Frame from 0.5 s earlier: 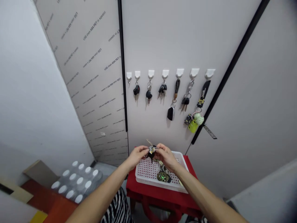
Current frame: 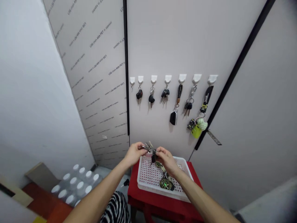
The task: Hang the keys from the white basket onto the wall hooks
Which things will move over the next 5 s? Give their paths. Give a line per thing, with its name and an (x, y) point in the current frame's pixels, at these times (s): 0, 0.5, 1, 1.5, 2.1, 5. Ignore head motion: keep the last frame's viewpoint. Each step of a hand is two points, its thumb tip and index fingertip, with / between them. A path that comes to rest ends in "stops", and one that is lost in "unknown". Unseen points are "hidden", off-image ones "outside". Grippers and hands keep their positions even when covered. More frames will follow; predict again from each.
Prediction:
key bunch with silver clip and ring: (152, 153) (152, 148) (136, 107) (133, 103) stops
car key fob with leather strap: (174, 115) (174, 115) (174, 115) (174, 115) (174, 115) (160, 161)
left hand: (148, 151)/(147, 151) (151, 134)/(151, 137) (133, 102)/(136, 105) (131, 103)/(132, 105) (147, 145)/(148, 144) (178, 151)/(173, 150)
right hand: (156, 151)/(158, 153) (149, 139)/(145, 140) (131, 93)/(130, 96) unknown

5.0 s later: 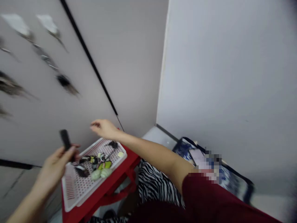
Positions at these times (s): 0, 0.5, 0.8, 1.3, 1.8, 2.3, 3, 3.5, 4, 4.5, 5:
long black keys with silver clasp: (61, 78) (60, 78) (53, 56) (43, 87) (73, 151) hidden hidden hidden hidden hidden hidden
cluster of small black-headed keys: (9, 85) (9, 85) (3, 82) outside (46, 164) hidden hidden hidden hidden hidden hidden
left hand: (75, 146)/(77, 147) (35, 124)/(29, 119) (4, 88)/outside outside (30, 169)/(44, 176) outside outside outside unknown
right hand: (92, 129)/(91, 128) (45, 75)/(54, 77) (32, 34)/(33, 43) outside (75, 140)/(75, 145) outside outside outside unknown

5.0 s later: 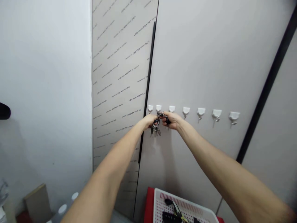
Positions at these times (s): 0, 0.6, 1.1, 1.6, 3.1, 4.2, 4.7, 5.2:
key bunch with silver clip and ring: (155, 126) (156, 109) (198, 214) hidden hidden hidden hidden hidden
black lanyard with neon green charms: (175, 218) (175, 218) (175, 218) (175, 218) outside outside (209, 197) (207, 219)
black-headed keys on short chain: (168, 121) (164, 123) (198, 197) hidden hidden hidden hidden hidden
round black keys on ring: (161, 115) (160, 113) (185, 187) hidden hidden hidden hidden hidden
left hand: (160, 117)/(158, 121) (156, 102)/(156, 104) (181, 188)/(181, 197) (184, 185)/(184, 194) outside outside/(185, 209) (199, 203)/(200, 209) (191, 209)/(191, 210)
right hand: (161, 114)/(161, 116) (162, 113)/(157, 113) (190, 185)/(181, 181) (205, 188)/(204, 204) outside/(201, 219) (222, 218)/(216, 212) (235, 202)/(229, 194) outside/(228, 216)

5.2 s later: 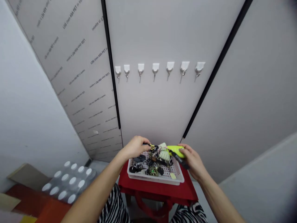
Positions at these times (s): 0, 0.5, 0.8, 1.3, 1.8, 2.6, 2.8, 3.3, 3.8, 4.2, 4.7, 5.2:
black lanyard with neon green charms: (165, 152) (177, 156) (187, 130) (196, 109) (187, 109) stops
car key fob with leather strap: hidden (141, 159) hidden hidden hidden (150, 159) (151, 158) (157, 153) (173, 117) (181, 104) (175, 107) (174, 107)
left hand: (150, 148)/(151, 149) (173, 131)/(177, 118) (193, 119)/(192, 124) (201, 93)/(200, 100) unknown
right hand: (179, 149)/(177, 146) (176, 131)/(171, 133) (193, 102)/(190, 102) (202, 75)/(198, 80) (198, 85)/(195, 86) (154, 159)/(152, 158) (153, 160)/(152, 157) (160, 144)/(160, 141) (182, 91)/(179, 90) (187, 75)/(185, 75) (183, 81)/(181, 82) (167, 139)/(164, 138)

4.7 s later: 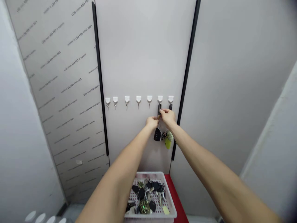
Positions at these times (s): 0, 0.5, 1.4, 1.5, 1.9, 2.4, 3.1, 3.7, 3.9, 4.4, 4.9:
long black keys with silver clasp: hidden hidden (159, 192) (159, 190) (159, 182) (154, 175) (152, 150) (150, 119) stops
left hand: (161, 120)/(161, 119) (144, 166)/(147, 164) (137, 195)/(139, 187) (136, 192)/(138, 189) (137, 188)/(140, 180) (142, 181)/(145, 182) (151, 150)/(153, 147) (150, 119)/(149, 120) (145, 130)/(145, 130) (138, 190)/(140, 188) (139, 200)/(140, 191)
right hand: (160, 110)/(160, 110) (154, 164)/(151, 163) (156, 193)/(155, 192) (155, 188)/(155, 190) (157, 171)/(153, 172) (158, 162)/(155, 164) (149, 140)/(149, 140) (149, 110)/(148, 110) (151, 122)/(151, 118) (151, 187)/(148, 181) (150, 188)/(147, 187)

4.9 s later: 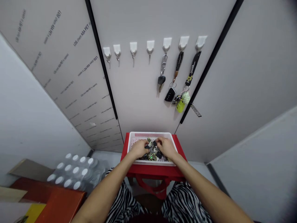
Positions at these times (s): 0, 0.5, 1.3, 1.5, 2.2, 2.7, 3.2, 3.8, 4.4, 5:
key bunch with silver clip and ring: hidden hidden (141, 149) (145, 145) (151, 142) (150, 85) (148, 81) stops
cluster of small black-headed keys: hidden (147, 142) (148, 146) hidden hidden hidden hidden hidden (148, 149) (146, 144)
left hand: (149, 151)/(149, 146) (147, 139)/(145, 139) (142, 148)/(145, 144) (147, 139)/(148, 137) (151, 139)/(154, 140) (151, 75)/(151, 83) (146, 89)/(147, 91) (148, 148)/(148, 143) (145, 154)/(147, 148) (144, 138)/(145, 138)
right hand: (159, 144)/(155, 143) (150, 149)/(148, 147) (152, 145)/(151, 147) (149, 146)/(147, 144) (152, 132)/(151, 135) (150, 63)/(149, 68) (151, 74)/(150, 74) (156, 146)/(154, 140) (159, 142)/(155, 141) (152, 146)/(147, 142)

